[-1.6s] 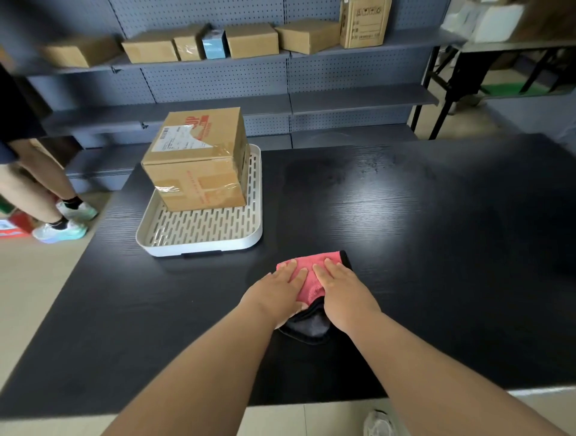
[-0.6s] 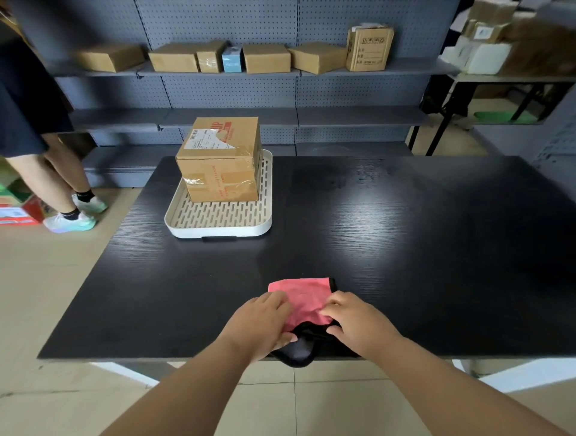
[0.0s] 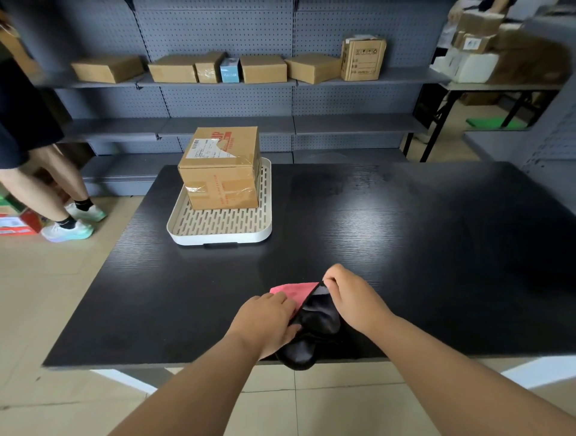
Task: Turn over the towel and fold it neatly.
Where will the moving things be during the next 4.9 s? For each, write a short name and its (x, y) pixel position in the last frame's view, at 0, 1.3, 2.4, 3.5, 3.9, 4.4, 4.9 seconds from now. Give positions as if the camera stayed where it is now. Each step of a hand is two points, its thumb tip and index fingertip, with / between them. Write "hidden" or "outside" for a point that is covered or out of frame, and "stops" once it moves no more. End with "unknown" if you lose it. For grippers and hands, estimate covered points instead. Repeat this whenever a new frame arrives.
pink and gray towel: (304, 319) (299, 244) (301, 279) (299, 300) (300, 304) stops
left hand: (299, 316)/(292, 301) (241, 208)/(238, 210) (258, 230)/(254, 231) (253, 319)/(253, 315) (260, 326)/(254, 325) (255, 303)/(264, 287) (245, 285)/(242, 277)
right hand: (328, 275)/(328, 284) (370, 180)/(364, 190) (362, 220)/(355, 230) (361, 304)/(355, 309) (357, 325)/(352, 330) (352, 309)/(345, 315) (354, 298)/(344, 295)

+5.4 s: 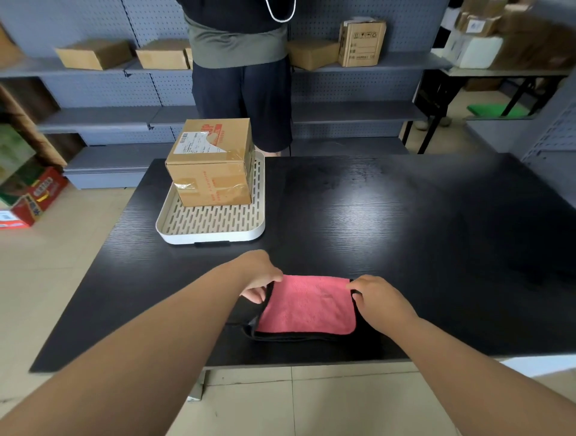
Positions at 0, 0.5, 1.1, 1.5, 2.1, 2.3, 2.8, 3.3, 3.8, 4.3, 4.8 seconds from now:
pink and gray towel: (306, 307) (324, 307) (318, 303) (325, 305) (319, 291) (321, 274) (321, 212) (343, 179) (393, 174) (411, 194) (403, 256)
left hand: (278, 274)/(271, 279) (327, 268)/(329, 270) (299, 284)/(302, 265) (311, 290)/(316, 268) (314, 291)/(316, 262) (318, 273)/(318, 247) (319, 210)/(316, 192) (342, 176)/(337, 162) (392, 172)/(386, 159) (409, 194)/(404, 179) (397, 259)/(394, 234)
right hand: (360, 287)/(349, 291) (378, 282)/(366, 273) (326, 270)/(326, 259) (344, 274)/(343, 260) (327, 288)/(329, 262) (328, 271)/(330, 247) (326, 209)/(326, 192) (347, 176)/(346, 163) (398, 173)/(396, 161) (417, 193)/(417, 181) (409, 250)/(409, 237)

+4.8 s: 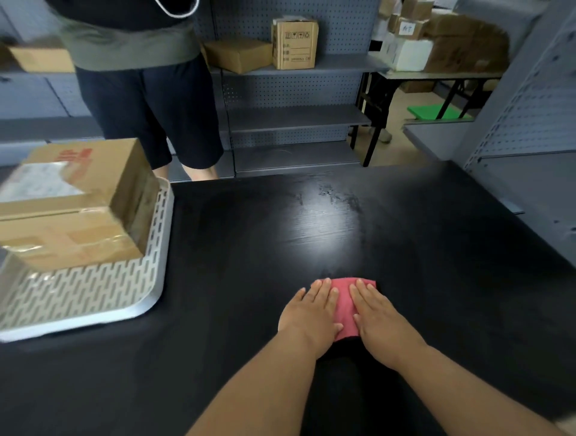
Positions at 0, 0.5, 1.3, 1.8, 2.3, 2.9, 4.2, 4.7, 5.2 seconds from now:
pink and gray towel: (347, 311) (220, 415) (302, 406) (342, 387) (228, 408) (49, 435) outside outside outside
left hand: (339, 317)/(335, 280) (210, 429)/(211, 368) (295, 410)/(289, 354) (334, 398)/(325, 345) (216, 419)/(218, 362) outside/(57, 385) outside outside outside
right hand: (352, 307)/(353, 281) (231, 402)/(231, 355) (310, 401)/(302, 350) (344, 383)/(340, 337) (223, 395)/(248, 363) (57, 428)/(71, 370) (44, 393)/(60, 375) outside (47, 400)/(59, 393)

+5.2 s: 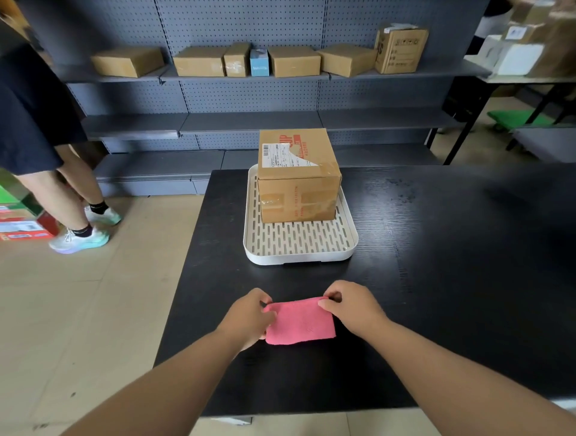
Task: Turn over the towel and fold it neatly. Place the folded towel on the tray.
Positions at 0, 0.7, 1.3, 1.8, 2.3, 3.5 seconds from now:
pink and gray towel: (300, 321) (298, 318) (302, 308) (305, 266) (304, 224) (300, 237)
left hand: (270, 309)/(270, 301) (291, 335)/(291, 294) (281, 327)/(287, 312) (266, 283)/(276, 270) (267, 247)/(281, 231) (286, 239)/(286, 226)
right hand: (319, 299)/(321, 298) (310, 319)/(303, 296) (323, 307)/(309, 292) (328, 263)/(317, 256) (326, 227)/(318, 221) (315, 239)/(311, 222)

